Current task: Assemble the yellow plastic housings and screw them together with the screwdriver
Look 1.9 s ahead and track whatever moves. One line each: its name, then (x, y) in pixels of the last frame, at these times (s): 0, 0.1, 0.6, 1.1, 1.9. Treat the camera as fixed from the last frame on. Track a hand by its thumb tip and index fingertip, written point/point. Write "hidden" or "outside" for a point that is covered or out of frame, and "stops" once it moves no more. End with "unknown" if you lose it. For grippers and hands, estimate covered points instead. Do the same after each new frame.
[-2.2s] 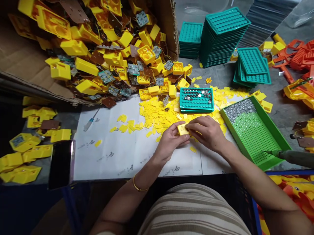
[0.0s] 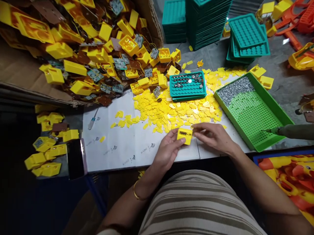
yellow plastic housing: (184, 136) (170, 133) (179, 136) (189, 137) (196, 142)
small yellow battery cover: (189, 137) (189, 137) (195, 148) (203, 161) (198, 139)
left hand: (185, 140)/(181, 131) (174, 135)/(170, 127) (174, 133)/(176, 129) (183, 134)/(187, 130) (194, 139)/(198, 135)
right hand: (196, 136)/(192, 130) (194, 136)/(193, 132) (193, 144)/(190, 138) (209, 160)/(202, 159) (199, 142)/(198, 142)

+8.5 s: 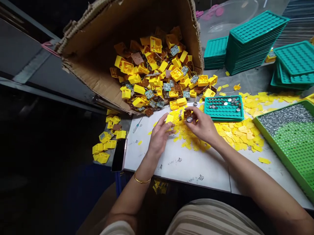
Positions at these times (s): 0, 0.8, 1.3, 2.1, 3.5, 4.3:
yellow plastic housing with wired circuit board: (170, 119) (166, 133) (159, 127) (145, 135) (224, 167) (214, 157)
small grey circuit board: (188, 115) (187, 116) (190, 109) hidden (187, 137) (187, 137)
left hand: (171, 122)/(169, 115) (164, 124)/(171, 132) (158, 127)/(164, 122) (135, 127)/(153, 133) (228, 173)/(224, 162) (227, 169)/(212, 150)
right hand: (186, 122)/(184, 111) (178, 119)/(180, 119) (181, 108)/(182, 109) (175, 128)/(175, 133) (244, 169)/(237, 161) (239, 167)/(236, 164)

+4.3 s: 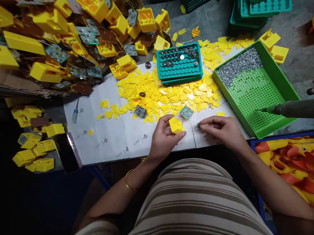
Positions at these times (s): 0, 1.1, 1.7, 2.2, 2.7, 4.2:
yellow plastic housing with wired circuit board: (176, 125) (187, 126) (189, 127) (187, 130) (190, 135) (191, 141)
left hand: (188, 133)/(175, 119) (188, 131)/(184, 117) (190, 132)/(189, 118) (194, 136)/(189, 120) (196, 141)/(195, 127) (200, 138)/(198, 139)
right hand: (198, 128)/(198, 126) (192, 135)/(190, 131) (193, 134)/(193, 134) (200, 141)/(188, 135) (197, 125)/(194, 109) (197, 126)/(193, 122)

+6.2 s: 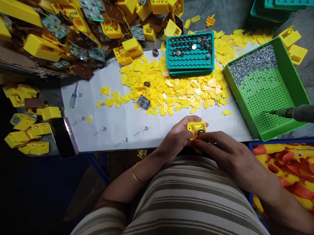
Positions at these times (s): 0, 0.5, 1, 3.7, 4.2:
yellow plastic housing with wired circuit board: (196, 130) (200, 130) (200, 130) (217, 125) (230, 122)
grey electric screwdriver: (300, 113) (300, 113) (300, 113) outside hidden
left hand: (199, 135)/(201, 123) (202, 137)/(205, 126) (198, 136)/(205, 124) (222, 126)/(220, 117) (238, 122)/(232, 115)
right hand: (208, 154)/(194, 143) (212, 149)/(199, 141) (210, 140)/(204, 139) outside outside

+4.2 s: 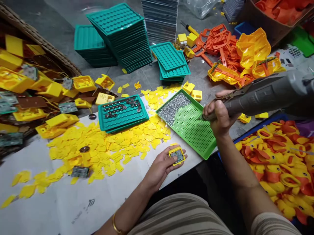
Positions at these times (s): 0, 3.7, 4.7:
yellow plastic housing with wired circuit board: (177, 156) (147, 176) (132, 179)
grey electric screwdriver: (260, 97) (241, 129) (241, 129)
left hand: (180, 156)/(179, 147) (143, 179)/(147, 163) (131, 183)/(137, 167)

